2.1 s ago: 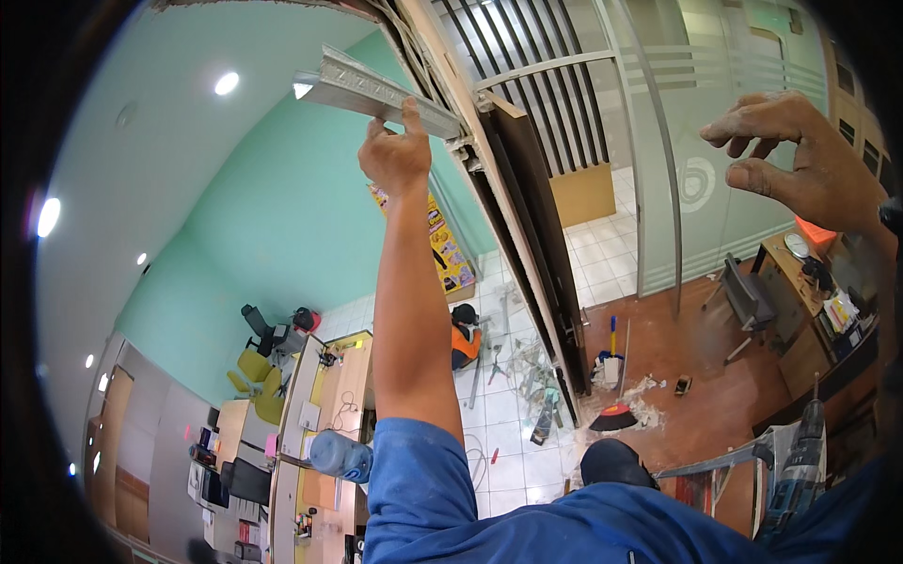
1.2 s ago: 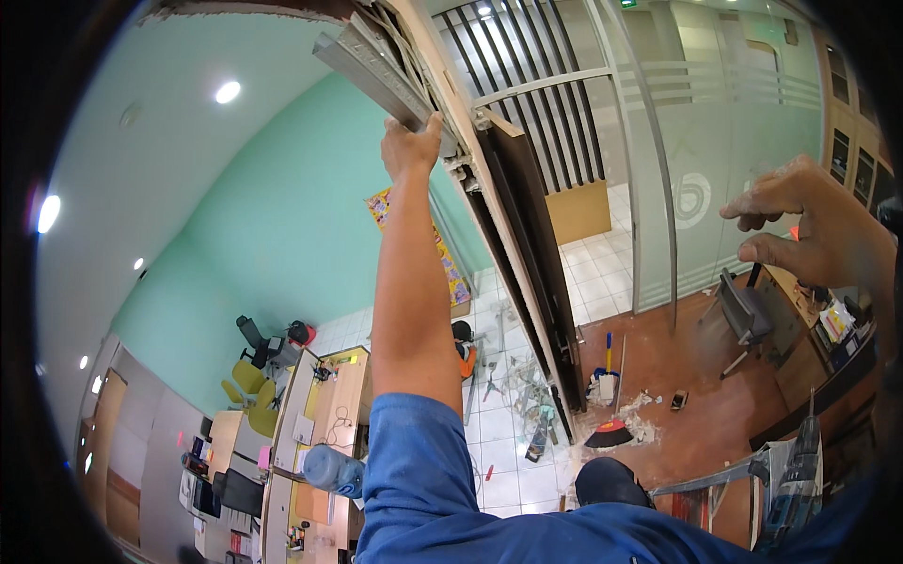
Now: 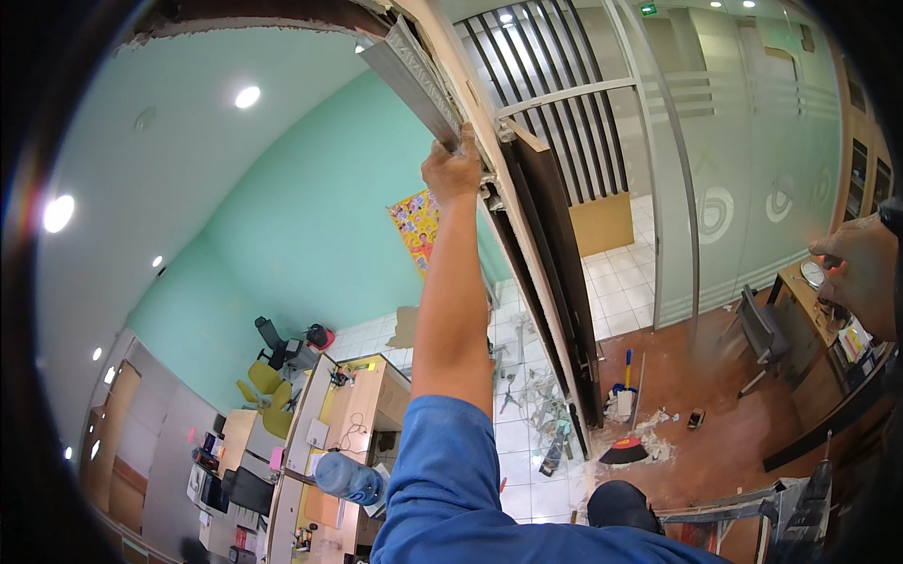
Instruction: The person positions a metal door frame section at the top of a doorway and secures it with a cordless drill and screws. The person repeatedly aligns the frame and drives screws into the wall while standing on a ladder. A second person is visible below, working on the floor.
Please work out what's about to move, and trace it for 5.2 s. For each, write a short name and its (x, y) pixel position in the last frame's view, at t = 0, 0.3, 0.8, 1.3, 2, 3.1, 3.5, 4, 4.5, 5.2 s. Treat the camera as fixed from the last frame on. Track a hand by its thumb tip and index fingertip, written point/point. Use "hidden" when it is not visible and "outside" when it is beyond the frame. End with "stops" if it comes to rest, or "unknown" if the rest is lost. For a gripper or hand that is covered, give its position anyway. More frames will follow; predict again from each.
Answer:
left hand: (468, 126)/(449, 143) (467, 129)/(444, 150) (464, 118)/(444, 143) (473, 120)/(444, 144) (439, 64)/(417, 86) (442, 66)/(426, 84) (444, 70)/(429, 85) (445, 75)/(434, 88) (447, 89)/(436, 90) (452, 92)/(435, 91)
right hand: (832, 297)/(829, 251) (827, 300)/(828, 253) (829, 335)/(823, 285) (828, 342)/(828, 291) (705, 192)/(699, 177) (422, 12)/(420, 58) outside/(417, 49) outside/(418, 54) (392, 11)/(394, 35) outside/(391, 36)

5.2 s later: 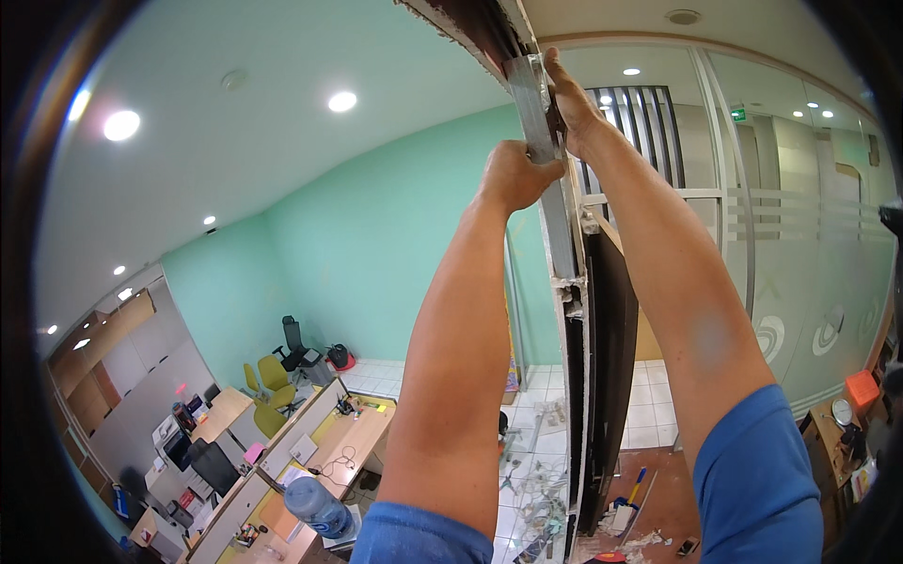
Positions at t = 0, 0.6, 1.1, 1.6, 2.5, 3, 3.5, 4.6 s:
left hand: (564, 170)/(544, 163) (571, 174)/(550, 167) (579, 178)/(540, 159) (572, 173)/(536, 160) (559, 172)/(526, 161) (554, 177)/(522, 153) (557, 176)/(536, 162) (559, 178)/(540, 164)
right hand: (553, 44)/(512, 83) (541, 52)/(516, 87) (547, 38)/(513, 69) (546, 52)/(533, 73) (507, 127)/(534, 134) (526, 117)/(549, 101) (527, 131)/(539, 76) (525, 142)/(540, 88)

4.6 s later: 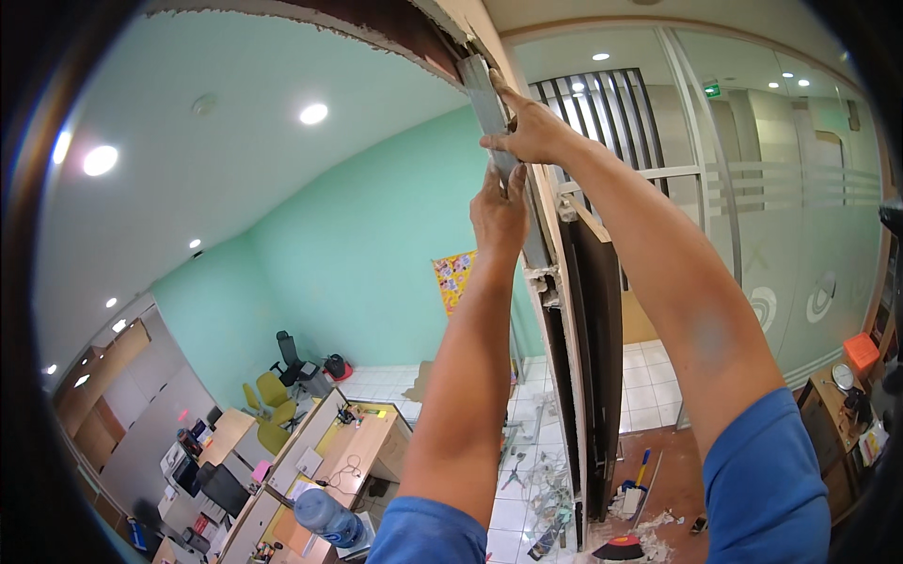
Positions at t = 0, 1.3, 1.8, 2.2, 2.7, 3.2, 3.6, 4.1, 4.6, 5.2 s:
grey metal frame channel: (508, 158) (513, 181) (513, 172) (515, 172) (517, 178) (516, 178) (516, 175) (515, 177) (511, 171) (515, 178)
left hand: (521, 170)/(503, 158) (522, 158)/(504, 178) (519, 156)/(503, 177) (518, 155)/(502, 178) (527, 161)/(499, 178) (531, 172)/(498, 183) (526, 170)/(493, 179) (536, 170)/(508, 191) (550, 183)/(515, 204) (533, 173)/(494, 188)
right hand: (483, 138)/(496, 82) (501, 138)/(517, 117) (503, 138)/(526, 111) (502, 137)/(528, 139) (503, 136)/(530, 139) (505, 133)/(528, 130) (504, 133)/(526, 119) (506, 135)/(529, 120) (516, 151)/(553, 169) (802, 220)/(753, 152)

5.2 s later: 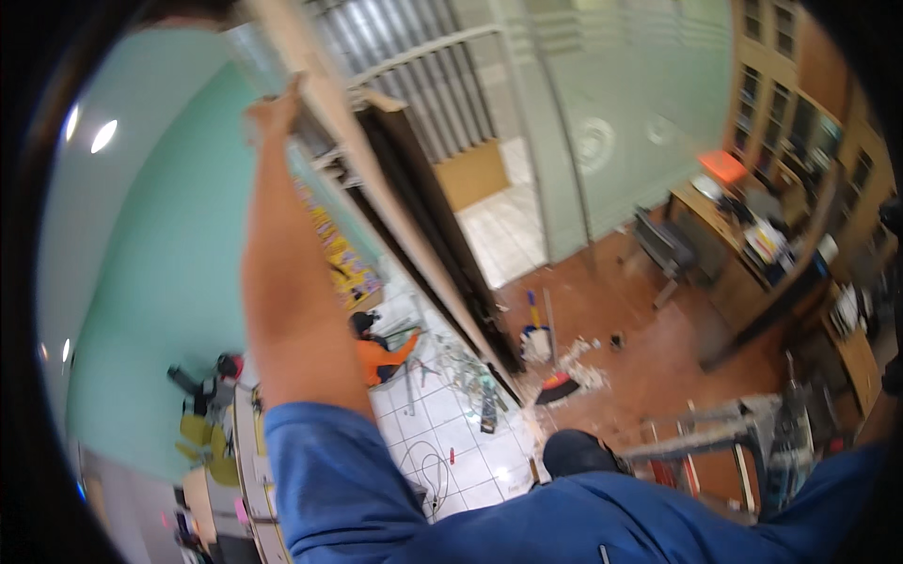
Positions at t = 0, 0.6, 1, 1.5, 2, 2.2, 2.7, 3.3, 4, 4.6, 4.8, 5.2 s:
blue cordless drill: (787, 451) (787, 451) (784, 469) (793, 463) (785, 454) (794, 423) (817, 307) (703, 419) (695, 460) stops
small dark screw: hidden hidden hidden hidden hidden hidden hidden hidden hidden (549, 385) (543, 400) (554, 406)
left hand: (302, 76)/(271, 108) (305, 84)/(270, 114) (546, 319)/(547, 327) (558, 414)/(565, 410) (579, 414)/(583, 417) (588, 410)/(597, 404) (592, 424)/(600, 411) (582, 436)/(594, 427) (581, 416)/(589, 425) (539, 396)/(549, 385) (525, 390)/(537, 382) (528, 395)/(545, 392)
right hand: outside (811, 494)/(808, 413) (797, 504)/(809, 430) (816, 475)/(805, 437) (824, 450)/(810, 411) (827, 410)/(821, 376) (760, 337)/(761, 311) (698, 424)/(690, 389) (694, 444)/(683, 415) stops

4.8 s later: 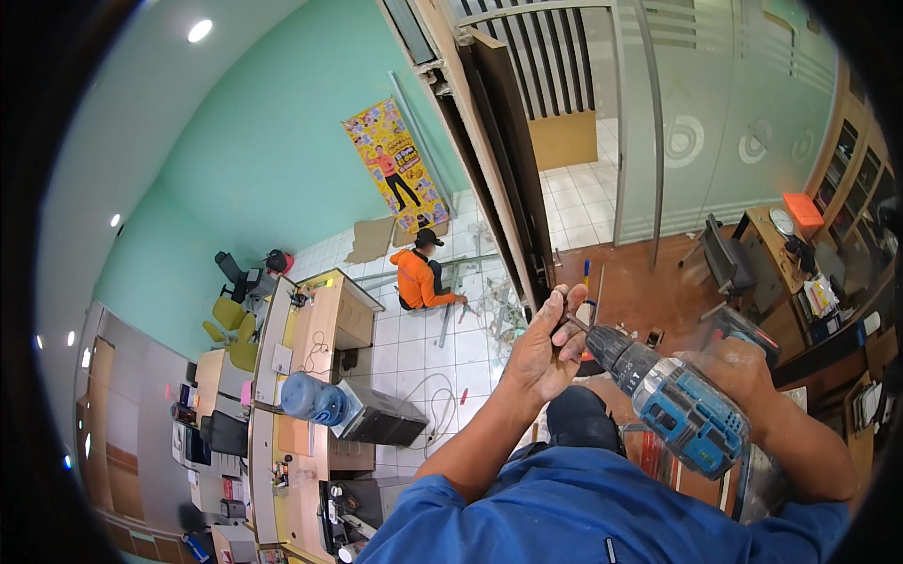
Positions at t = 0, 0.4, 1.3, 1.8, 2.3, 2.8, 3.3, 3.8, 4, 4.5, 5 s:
grey metal frame channel: (408, 28) (408, 28) (408, 28) (408, 28) outside (396, 2) stops
blue cordless drill: (680, 405) (685, 403) (681, 394) (692, 391) (707, 357) (740, 310) (754, 296) (766, 304) (765, 310) (761, 315) (769, 310)
small dark screw: (564, 309) (571, 305) (591, 281) (582, 242) (622, 224) hidden hidden hidden hidden hidden hidden
left hand: (550, 293)/(564, 290) (551, 292)/(568, 295) (568, 258)/(594, 262) (513, 183)/(541, 189) outside outside outside outside outside stops
right hand: (687, 402)/(681, 356) (689, 402)/(686, 355) (695, 382)/(686, 335) (702, 378)/(698, 330) (711, 359)/(718, 314) (736, 345)/(738, 325) (738, 334)/(740, 317) (742, 339)/(743, 322) (741, 335)/(743, 319) (740, 339)/(743, 322) (746, 329)/(743, 317)

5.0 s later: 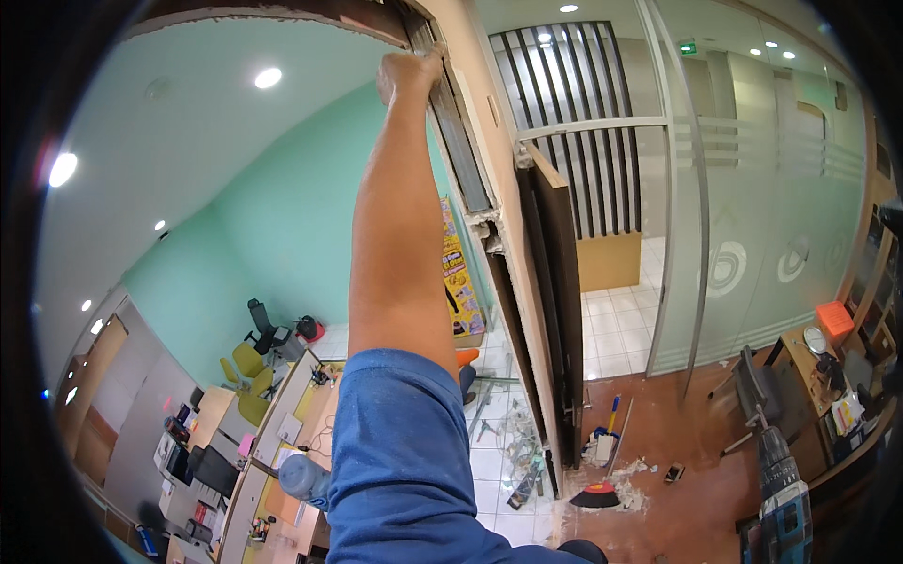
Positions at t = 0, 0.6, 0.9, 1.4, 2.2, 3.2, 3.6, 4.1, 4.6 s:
blue cordless drill: (785, 510) (765, 509) (780, 508) (772, 510) (783, 505) (782, 502) (776, 503) (790, 494) (791, 507)
left hand: (443, 50)/(416, 74) (444, 49)/(412, 74) (442, 51)/(407, 77) (445, 53)/(418, 86) (439, 51)/(398, 78) (440, 64)/(412, 91) (442, 72)/(415, 95) (451, 87)/(421, 114) (442, 83)/(426, 109)
right hand: (757, 530)/(757, 518) (756, 526)/(756, 520) (760, 532)/(759, 527) (761, 531)/(762, 524) (763, 529)/(764, 521) (760, 524)/(763, 514) (760, 529)/(763, 517) (757, 515)/(760, 503) (755, 506)/(758, 492)

